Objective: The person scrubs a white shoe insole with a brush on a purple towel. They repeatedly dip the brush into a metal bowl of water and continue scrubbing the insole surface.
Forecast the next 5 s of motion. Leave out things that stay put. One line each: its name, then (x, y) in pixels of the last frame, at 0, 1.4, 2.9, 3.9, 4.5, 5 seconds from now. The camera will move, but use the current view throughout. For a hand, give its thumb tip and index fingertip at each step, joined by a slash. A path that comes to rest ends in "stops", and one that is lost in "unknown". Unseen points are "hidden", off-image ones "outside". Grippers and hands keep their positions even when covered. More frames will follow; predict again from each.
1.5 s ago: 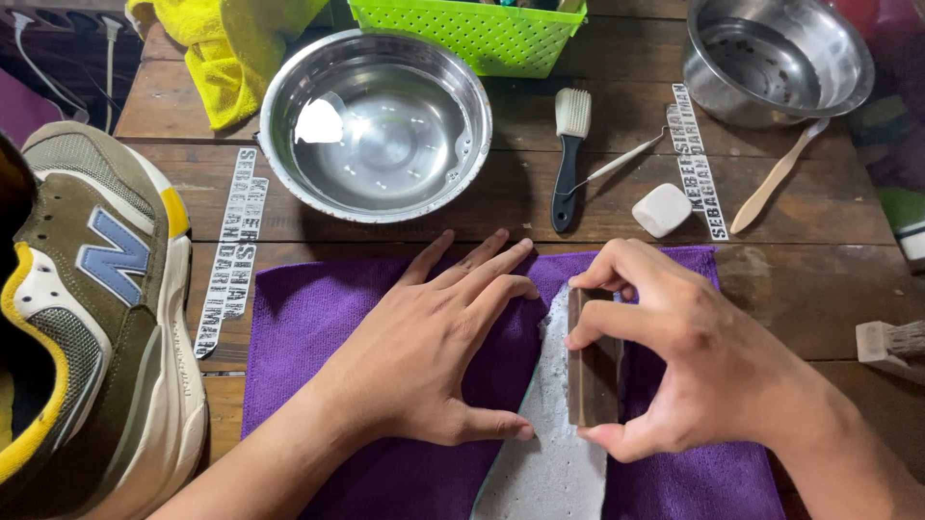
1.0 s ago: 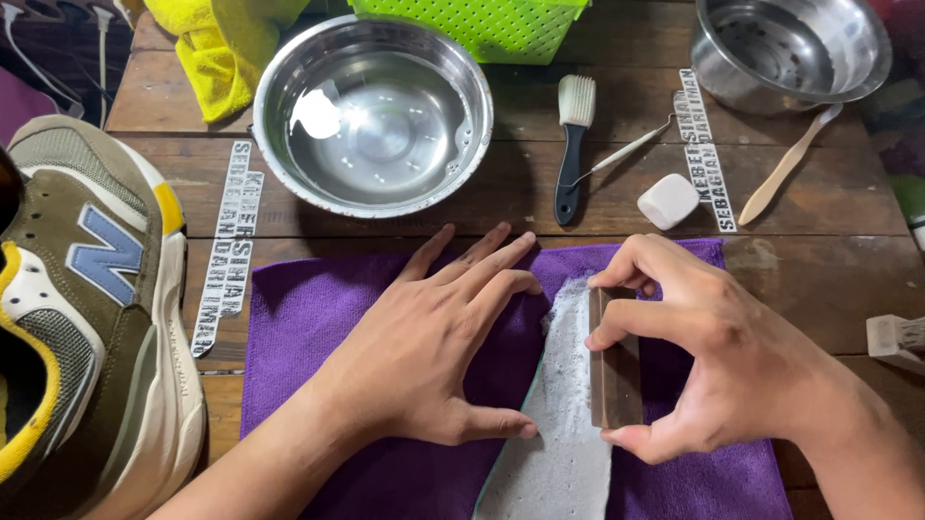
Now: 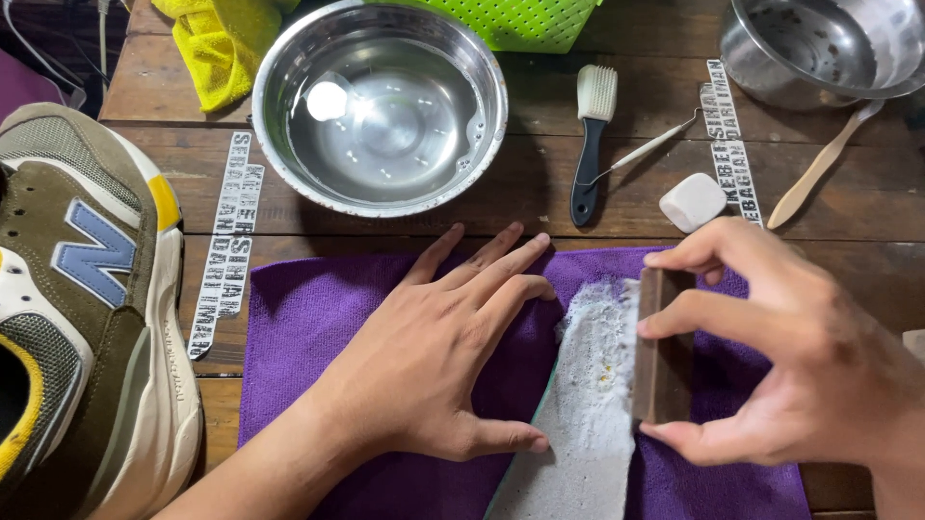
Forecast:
wooden block scrub brush: (662, 348) (629, 360) (651, 398) (647, 374) (687, 344) (673, 386)
right hand: (653, 421)/(655, 333) (618, 439)/(618, 349) (641, 475)/(636, 391) (640, 448)/(635, 374) (695, 427)/(678, 332) (664, 474)/(648, 326)

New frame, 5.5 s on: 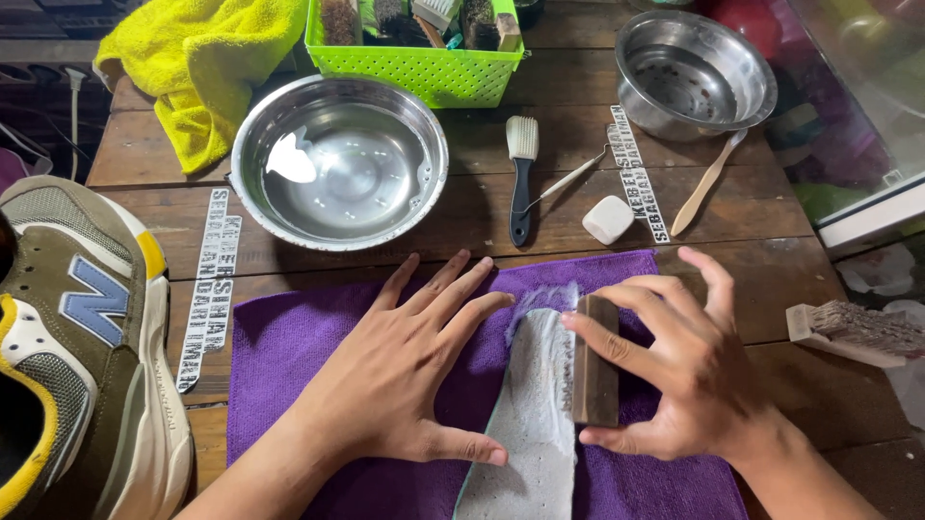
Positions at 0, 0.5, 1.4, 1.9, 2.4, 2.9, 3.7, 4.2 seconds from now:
wooden block scrub brush: (594, 363) (588, 335) (589, 337) (584, 411) (582, 376) (588, 383) (592, 402) (591, 345)
left hand: (507, 471)/(509, 300) (508, 474)/(527, 300) (507, 471)/(525, 320) stops
right hand: (581, 442)/(563, 321) (567, 398)/(566, 308) (565, 399)/(567, 315) (573, 489)/(555, 399) (562, 447)/(560, 351) (585, 466)/(570, 359) (591, 489)/(570, 381) (584, 412)/(573, 321)

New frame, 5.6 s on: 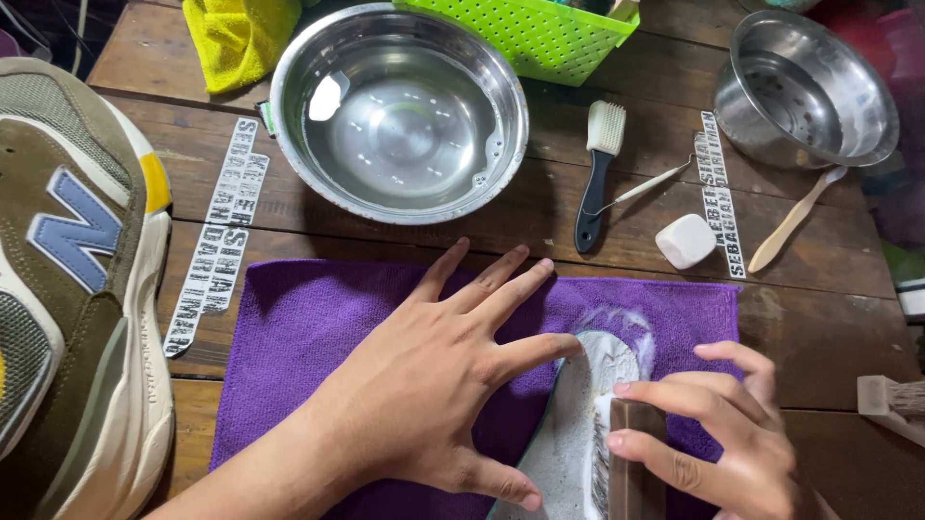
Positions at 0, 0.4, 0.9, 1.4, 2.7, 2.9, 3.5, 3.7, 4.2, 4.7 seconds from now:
wooden block scrub brush: (633, 462) (637, 447) (644, 435) (643, 436) (649, 485) (638, 431) outside (651, 408) (653, 448) (636, 514)
right hand: outside/(606, 440) outside/(615, 408) outside/(627, 385) (619, 511)/(632, 390) outside/(635, 431) (616, 507)/(631, 381) outside/(620, 453) (618, 472)/(649, 357) (623, 510)/(644, 399) outside/(615, 459)

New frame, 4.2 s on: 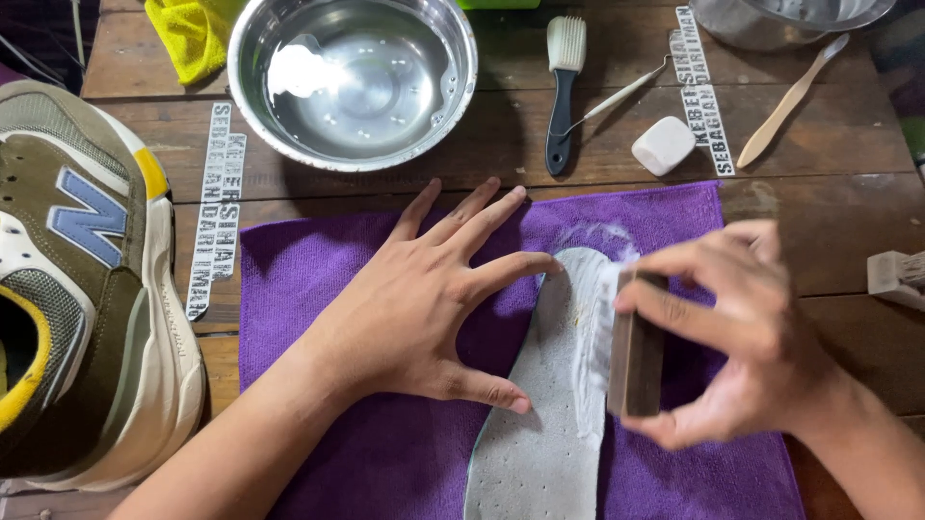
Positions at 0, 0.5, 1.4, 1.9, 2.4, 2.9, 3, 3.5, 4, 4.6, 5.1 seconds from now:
wooden block scrub brush: (636, 345) (622, 404) (637, 315) (626, 382) (612, 401) (614, 324) (632, 318) (614, 415) (611, 392) (634, 358) (599, 424)
right hand: (616, 406)/(620, 300) (610, 481)/(597, 358) (620, 384)/(625, 272) (604, 455)/(604, 329) (603, 487)/(584, 352) (598, 396)/(601, 275) (611, 389)/(628, 269) (593, 503)/(590, 360) (603, 480)/(578, 341) (615, 422)/(615, 296) (581, 515)/(577, 375)

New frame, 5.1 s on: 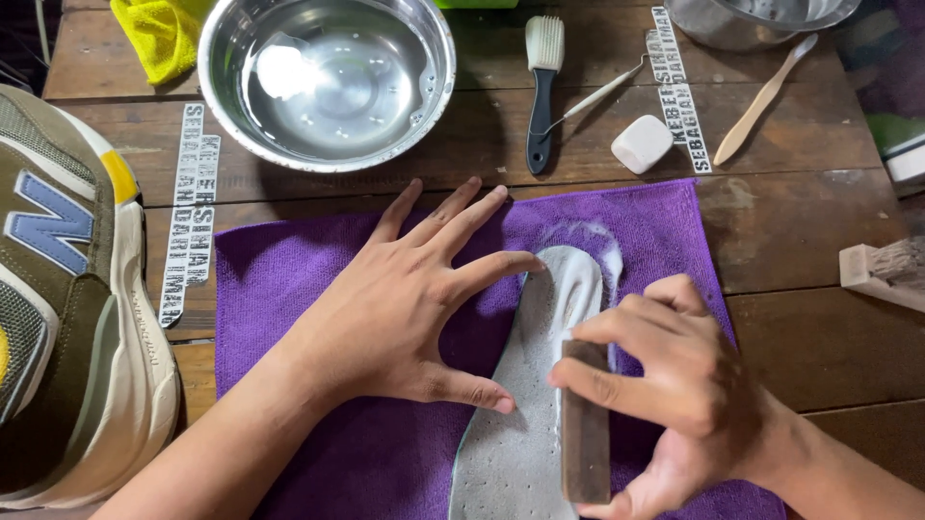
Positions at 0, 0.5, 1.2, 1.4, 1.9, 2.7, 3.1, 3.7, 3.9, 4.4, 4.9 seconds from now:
wooden block scrub brush: (584, 422) (594, 354) (634, 286) (688, 247) (635, 297) (653, 315) (685, 283) (393, 56) (365, 66) (360, 81) (361, 79)
left hand: (513, 426)/(539, 262) (512, 425)/(539, 257) (511, 423)/(547, 255) (513, 421)/(528, 229) (513, 421)/(535, 247) (510, 420)/(531, 248) (509, 424)/(540, 247) (502, 431)/(558, 319) (493, 417)/(563, 314) (501, 376)/(545, 302) (497, 400)/(521, 245)
right hand: (567, 514)/(561, 374) (580, 422)/(570, 307) (640, 366)/(620, 239) (781, 251)/(647, 216) (683, 335)/(611, 251) (667, 361)/(606, 274) (761, 362)/(657, 218) (371, 129)/outside (349, 130)/(342, 2) (344, 136)/(340, 25) (340, 137)/(345, 31)

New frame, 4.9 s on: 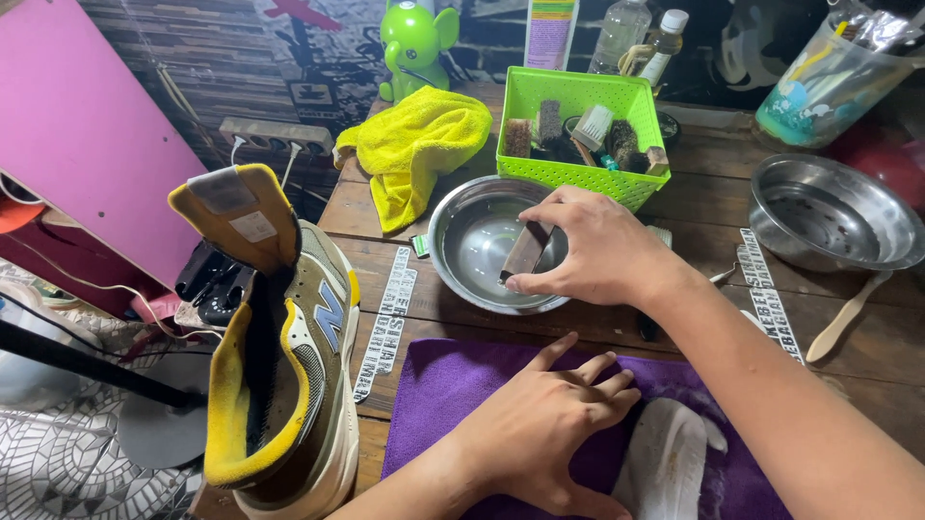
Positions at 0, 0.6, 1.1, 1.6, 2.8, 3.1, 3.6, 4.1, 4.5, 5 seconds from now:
wooden block scrub brush: (528, 251) (575, 234) (577, 233) (576, 236) (727, 377) (693, 443) (661, 458) (674, 454) (673, 434) (680, 459)
left hand: outside/(639, 394) outside/(641, 396) outside/(640, 394) outside/(639, 394) outside/(638, 383) outside/(642, 377) outside/(637, 377) stops
right hand: (508, 287)/(520, 219) (575, 225)/(594, 233) (556, 231)/(596, 228) (545, 243)/(593, 227) (763, 422)/(728, 335) (703, 516)/(681, 408) outside/(649, 424) outside/(665, 420) (670, 508)/(665, 404) outside/(669, 425)

